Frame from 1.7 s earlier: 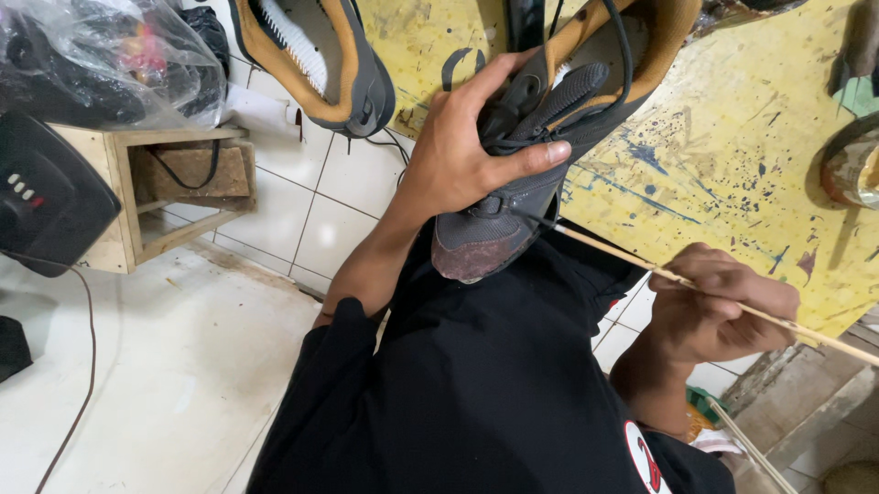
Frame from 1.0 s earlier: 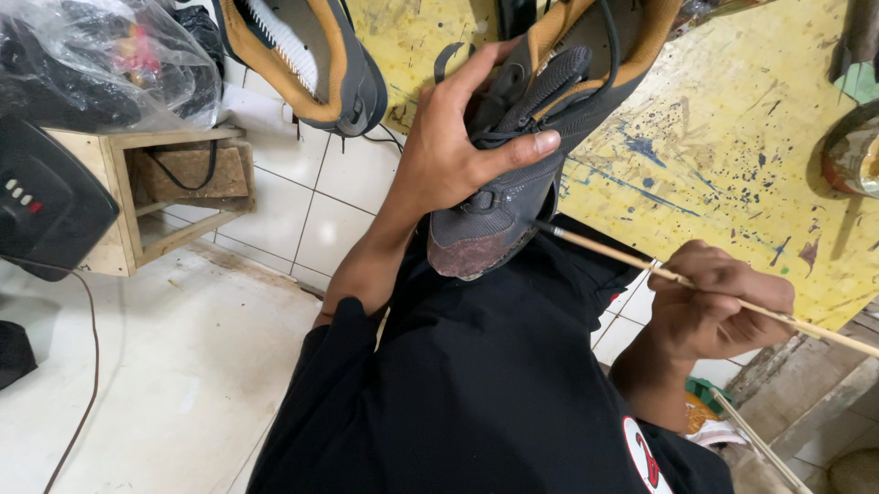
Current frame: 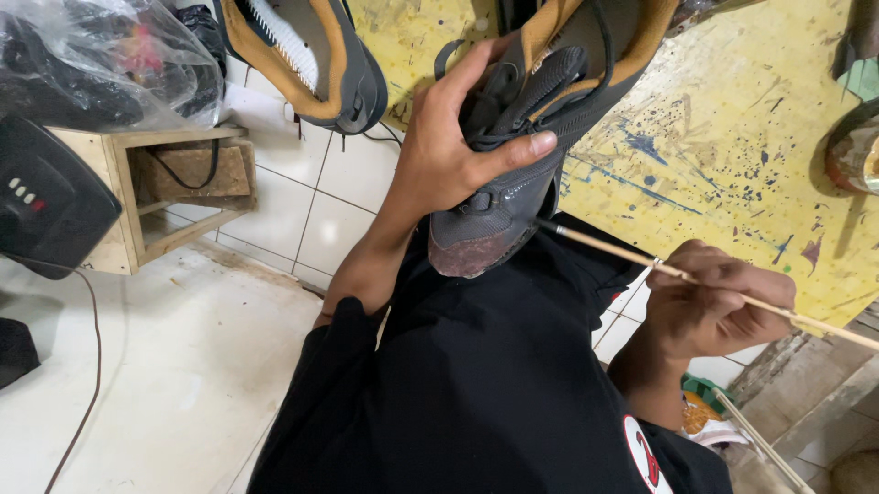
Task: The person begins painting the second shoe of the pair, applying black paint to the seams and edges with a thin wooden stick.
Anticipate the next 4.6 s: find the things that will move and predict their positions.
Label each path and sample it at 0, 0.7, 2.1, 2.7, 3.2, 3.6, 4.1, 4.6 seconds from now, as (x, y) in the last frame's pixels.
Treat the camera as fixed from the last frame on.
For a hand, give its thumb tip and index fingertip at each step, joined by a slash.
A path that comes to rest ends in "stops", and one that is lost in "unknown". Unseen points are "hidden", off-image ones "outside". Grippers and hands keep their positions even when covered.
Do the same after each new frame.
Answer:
grey hiking shoe with tan lining and reddish toe: (538, 117) (534, 113) (531, 118) (533, 127) (539, 125) (539, 128) (530, 128) (513, 128)
thin wooden stick brush: (714, 288) (703, 317) (723, 317) (735, 290) (735, 289) (735, 294) (723, 315) (720, 305)
left hand: (550, 135)/(534, 45) (545, 143)/(515, 36) (515, 160)/(475, 52) (495, 176)/(437, 67) (491, 183)/(471, 63) (489, 187)/(471, 58) (505, 167)/(465, 66) (494, 139)/(422, 52)
right hand: (737, 295)/(718, 286) (698, 314)/(691, 301) (730, 326)/(720, 307) (763, 312)/(743, 293) (768, 310)/(745, 294) (766, 307)/(747, 299) (746, 336)/(727, 313) (757, 318)/(725, 304)

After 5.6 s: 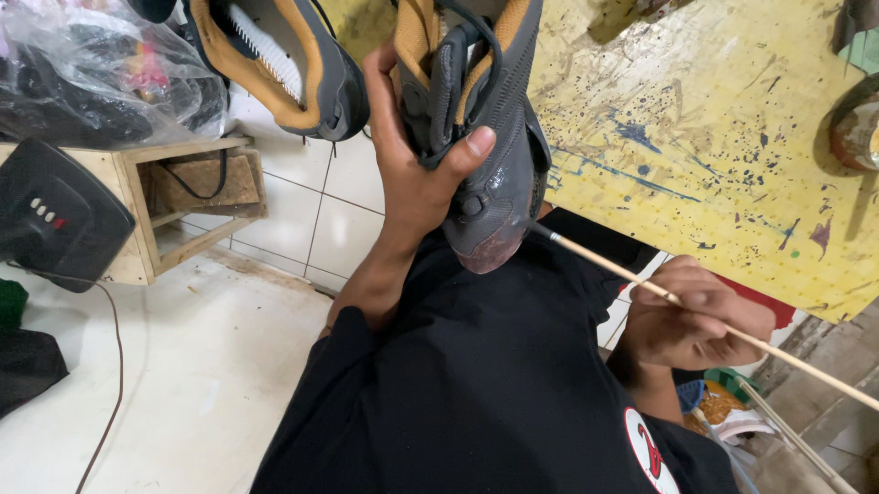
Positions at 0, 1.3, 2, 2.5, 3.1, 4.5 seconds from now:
thin wooden stick brush: (707, 317) (705, 322) (701, 332) (678, 362) (690, 369) (667, 335)
left hand: (484, 127)/(419, 48) (493, 143)/(416, 39) (487, 139)/(413, 43) (486, 130)/(413, 44) (492, 128)/(414, 34) (486, 117)/(415, 38)
right hand: (713, 332)/(699, 312) (721, 337)/(709, 316) (704, 344)/(693, 325) (657, 362)/(640, 347) (667, 371)/(657, 349) (669, 340)/(661, 335)

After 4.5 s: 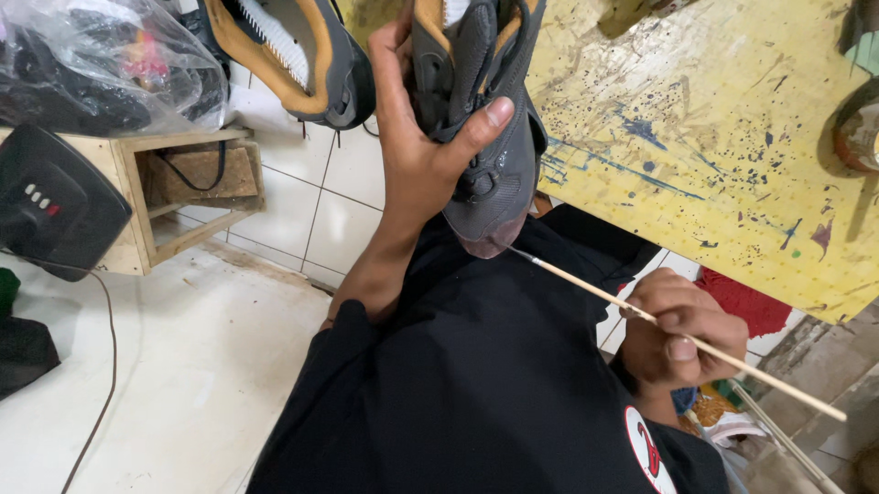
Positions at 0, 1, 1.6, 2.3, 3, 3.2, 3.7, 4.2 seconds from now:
thin wooden stick brush: (673, 329) (666, 323) (666, 326) (676, 319) (661, 339) (649, 346) (643, 355) (648, 347)
right hand: (675, 335)/(667, 329) (670, 320)/(663, 318) (669, 321)/(658, 321) (682, 322)/(672, 314) (654, 342)/(640, 336) (640, 351)/(629, 343) (631, 355)/(623, 350) (636, 350)/(626, 340)

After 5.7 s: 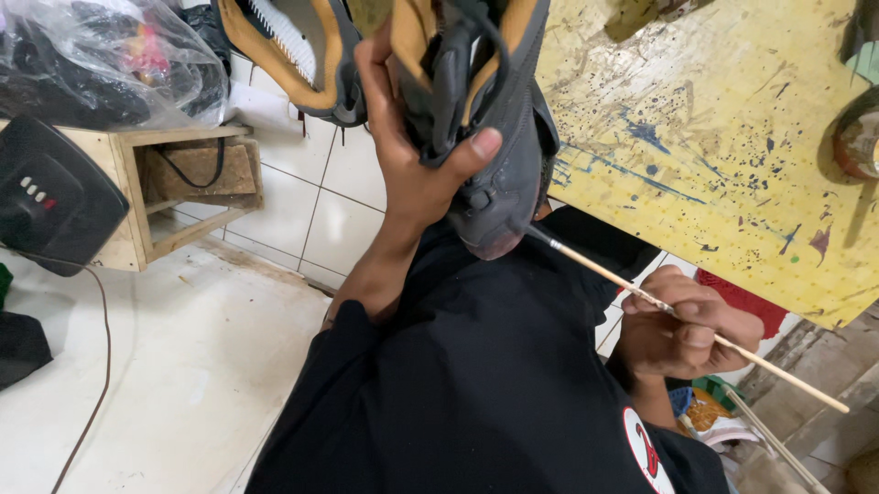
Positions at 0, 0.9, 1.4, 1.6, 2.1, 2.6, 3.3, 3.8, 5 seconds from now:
grey hiking shoe with tan lining and reddish toe: (483, 110) (497, 112) (505, 114) (507, 115) (501, 115) (493, 114) (501, 113) (509, 115) (519, 126)
thin wooden stick brush: (683, 317) (703, 311) (690, 332) (709, 322) (730, 295) (727, 312) (737, 297) stops
left hand: (490, 129)/(404, 24) (495, 192)/(418, 68) (506, 209)/(420, 67) (504, 212)/(421, 74) (481, 198)/(419, 82) (459, 183)/(414, 110) (465, 159)/(446, 92) (477, 158)/(421, 41) (470, 179)/(477, 113)
right hand: (700, 325)/(691, 312) (729, 328)/(711, 316) (707, 333)/(696, 327) (732, 327)/(716, 323) (754, 308)/(738, 296) (768, 324)/(741, 311) (783, 329)/(763, 312) (792, 322)/(767, 314) (795, 335)/(777, 323)

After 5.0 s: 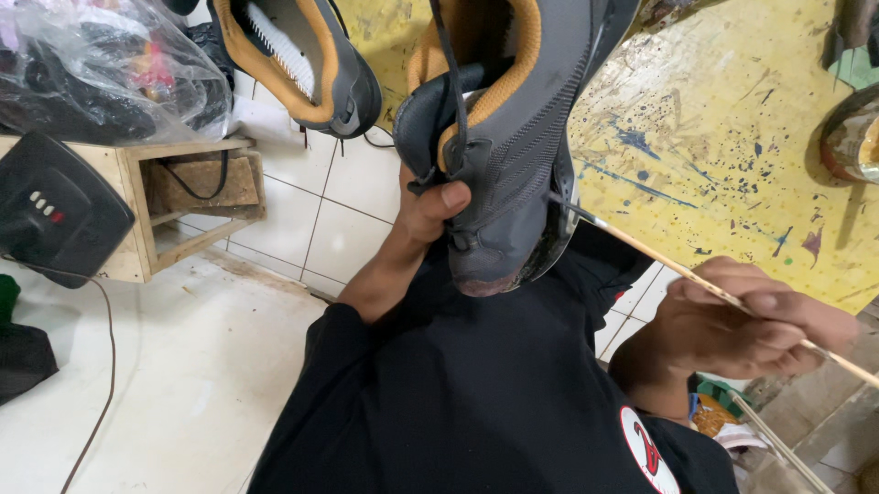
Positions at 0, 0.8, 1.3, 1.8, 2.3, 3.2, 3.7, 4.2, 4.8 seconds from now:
grey hiking shoe with tan lining and reddish toe: (511, 133) (520, 133) (527, 134) (531, 133) (528, 133) (500, 129) (485, 118) (503, 22) outside
thin wooden stick brush: (731, 299) (718, 319) (705, 333) (720, 321) (708, 329) (694, 344) (799, 168) outside outside
left hand: (465, 185)/(471, 122) (473, 187)/(419, 59) (488, 182)/(421, 65) (491, 178)/(439, 53) (501, 180)/(477, 61) (466, 144)/(432, 48) (451, 127)/(439, 54) (458, 31)/outside outside
right hand: (784, 332)/(767, 321) (776, 357)/(731, 331) (795, 361)/(723, 345) (817, 372)/(739, 348) (799, 377)/(710, 340) (718, 332)/(694, 347) (862, 325)/(794, 309) outside outside

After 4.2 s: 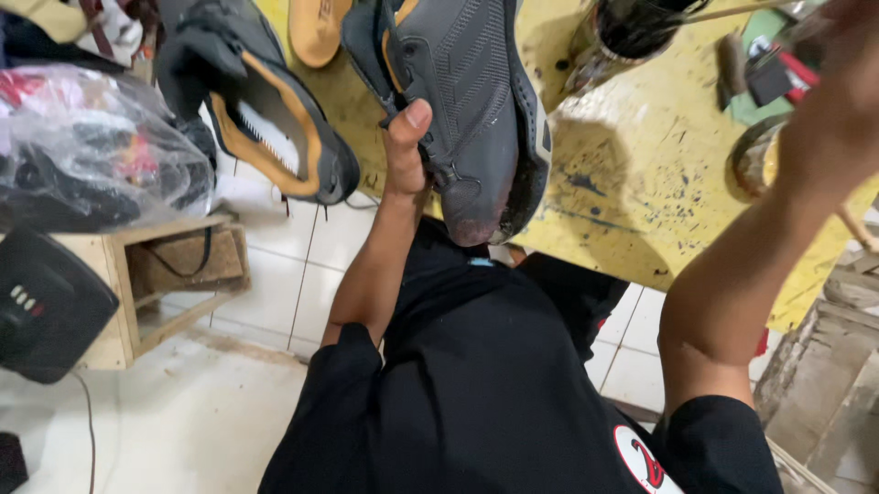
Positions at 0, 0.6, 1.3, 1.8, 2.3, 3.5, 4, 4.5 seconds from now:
grey hiking shoe with tan lining and reddish toe: (460, 96) (504, 4) outside outside outside (516, 18) (513, 29) (514, 29)
thin wooden stick brush: (769, 7) outside outside outside outside hidden (655, 264) (659, 267)
left hand: (424, 107)/(435, 69) outside outside outside outside outside outside outside
right hand: outside/(816, 22) outside outside outside outside unknown

